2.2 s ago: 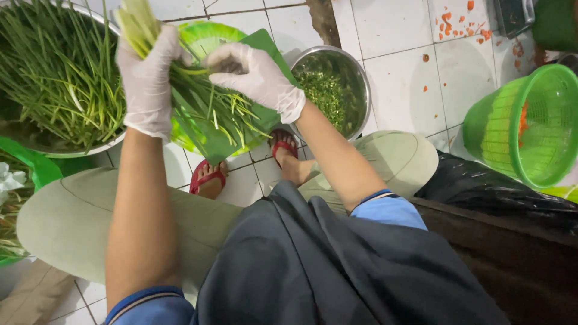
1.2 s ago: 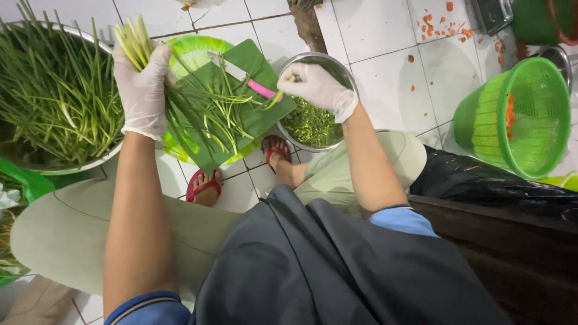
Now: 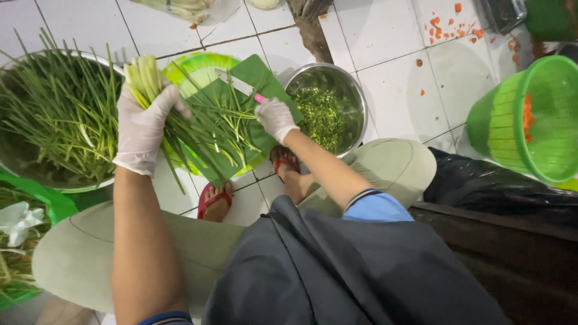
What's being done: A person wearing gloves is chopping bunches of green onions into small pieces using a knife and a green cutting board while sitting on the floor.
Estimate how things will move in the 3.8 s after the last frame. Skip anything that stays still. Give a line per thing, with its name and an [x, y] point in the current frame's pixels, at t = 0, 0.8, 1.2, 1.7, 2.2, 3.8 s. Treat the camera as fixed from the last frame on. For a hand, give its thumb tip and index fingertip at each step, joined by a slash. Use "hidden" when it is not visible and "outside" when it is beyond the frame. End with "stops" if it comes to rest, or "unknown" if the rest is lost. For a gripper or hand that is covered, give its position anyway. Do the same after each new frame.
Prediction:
bunch of green onions: [163, 108] [192, 112] [174, 110] [172, 110] [198, 111] [168, 116]
left hand: [178, 86]/[162, 83] [216, 108]/[203, 75] [191, 94]/[179, 76] [193, 88]/[168, 63] [224, 113]/[206, 67] [179, 95]/[171, 75]
right hand: [260, 119]/[263, 113] [208, 90]/[210, 83] [273, 128]/[274, 123] [288, 93]/[288, 97] [215, 96]/[215, 94] [265, 140]/[265, 137]

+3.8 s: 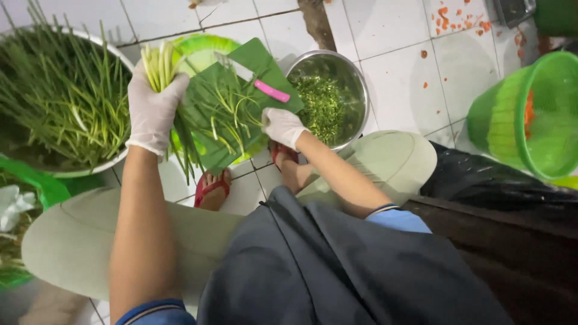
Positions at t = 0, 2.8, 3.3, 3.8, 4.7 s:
bunch of green onions: [170, 101] [232, 133] [180, 128] [203, 125] [197, 81]
left hand: [181, 79]/[172, 58] [198, 143]/[193, 133] [188, 111]/[180, 107] [210, 109]/[200, 108] [204, 72]/[193, 57]
right hand: [268, 128]/[268, 124] [299, 132]/[276, 119] [277, 114]/[278, 115] [238, 148]/[237, 150] [327, 56]/[322, 69]

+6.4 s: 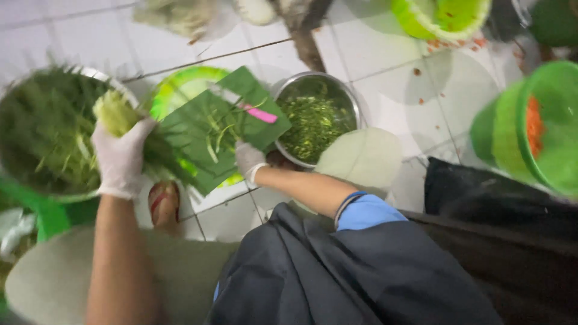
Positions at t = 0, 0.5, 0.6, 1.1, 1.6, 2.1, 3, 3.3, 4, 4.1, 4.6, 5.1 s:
bunch of green onions: [140, 135] [151, 143] [147, 143] [134, 136] [157, 139] [132, 139] [124, 132] [132, 132] [141, 130] [139, 131] [125, 137] [135, 136]
left hand: [147, 124]/[137, 113] [155, 129]/[146, 124] [151, 129]/[142, 123] [138, 116]/[127, 107] [183, 144]/[167, 111] [140, 128]/[130, 118] [155, 119]/[130, 111] [157, 109]/[132, 101] [162, 130]/[154, 108] [158, 128]/[151, 106] [150, 122]/[127, 114] [150, 119]/[136, 102]
right hand: [241, 158]/[242, 150] [263, 132]/[261, 133] [264, 119]/[261, 119] [242, 89]/[238, 78] [152, 119]/[159, 101] [207, 137]/[219, 126] [232, 141]/[230, 134] [226, 103]/[220, 103] [158, 112]/[155, 97] [156, 106]/[150, 90] [256, 145]/[254, 134] [240, 107]/[247, 107]

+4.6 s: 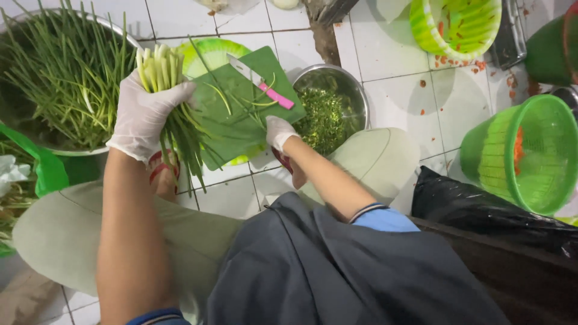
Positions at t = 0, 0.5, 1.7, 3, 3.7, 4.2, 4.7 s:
bunch of green onions: [174, 101] [185, 102] [168, 102] [157, 102] [175, 101] [167, 103] [133, 68]
left hand: [203, 91]/[182, 77] [206, 88]/[193, 67] [192, 85]/[166, 71] [178, 82]/[151, 68] [183, 87]/[170, 68] [173, 88]/[159, 72] [198, 73]/[193, 56]
right hand: [269, 134]/[268, 123] [292, 95]/[297, 97] [241, 94]/[243, 96] [285, 86]/[278, 86] [291, 101]/[290, 101] [288, 96]/[282, 94] [267, 118]/[254, 106]

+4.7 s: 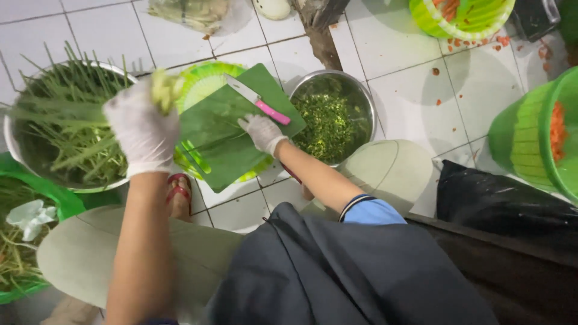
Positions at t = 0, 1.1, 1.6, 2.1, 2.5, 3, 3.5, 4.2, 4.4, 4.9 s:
bunch of green onions: [108, 107] [184, 121] [194, 123] [199, 116] [200, 116] [199, 120] [200, 120] [206, 124] [207, 126] [210, 129]
pink-handled knife: [257, 102] [281, 95] [280, 102] [284, 117] [332, 135] [328, 127] [297, 155] [271, 174] [273, 170] [301, 154]
steel bowl of chopped green onions: [330, 117] [323, 113] [325, 112] [327, 113] [326, 108] [324, 100] [324, 94] stops
left hand: [172, 99]/[162, 84] [224, 129]/[211, 120] [231, 124]/[221, 124] [232, 117]/[232, 107] [235, 118]/[234, 109] [234, 123]/[233, 111] [237, 123]/[235, 112] [244, 128]/[240, 117] [243, 131]/[241, 119] [245, 132]/[245, 121]
right hand: [259, 127]/[245, 118] [285, 113]/[287, 114] [281, 121]/[284, 118] [281, 130]/[291, 130] [322, 144]/[329, 150] [316, 144]/[329, 139] [294, 154]/[299, 157] [285, 169]/[283, 173] [281, 166]/[281, 167] [313, 153]/[313, 152]

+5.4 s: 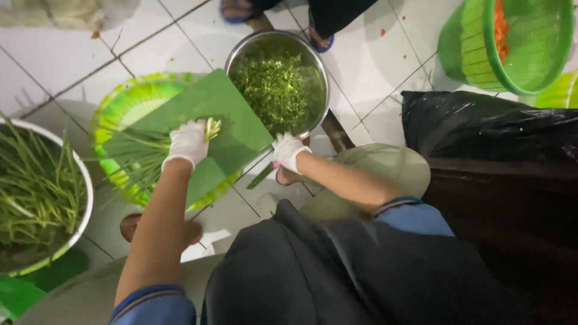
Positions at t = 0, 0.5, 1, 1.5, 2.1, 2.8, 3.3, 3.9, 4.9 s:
pink-handled knife: [272, 167] [248, 131] [230, 138] [215, 123] [231, 145] [233, 147] [238, 151] [236, 156] [229, 146]
left hand: [202, 137]/[201, 128] [217, 136]/[195, 117] [207, 127]/[202, 132] [208, 126]/[201, 130] [207, 127]/[202, 125] [209, 126]/[202, 130] [212, 128]/[206, 128] [209, 131]/[202, 135] [208, 123]/[202, 127]
right hand: [280, 153]/[283, 154] [251, 138]/[251, 142] [228, 148]/[236, 147] [207, 139]/[211, 137] [230, 151]/[239, 151] [235, 156]/[240, 155] [237, 158]/[246, 159] [237, 163]/[246, 165] [231, 150]/[236, 153]

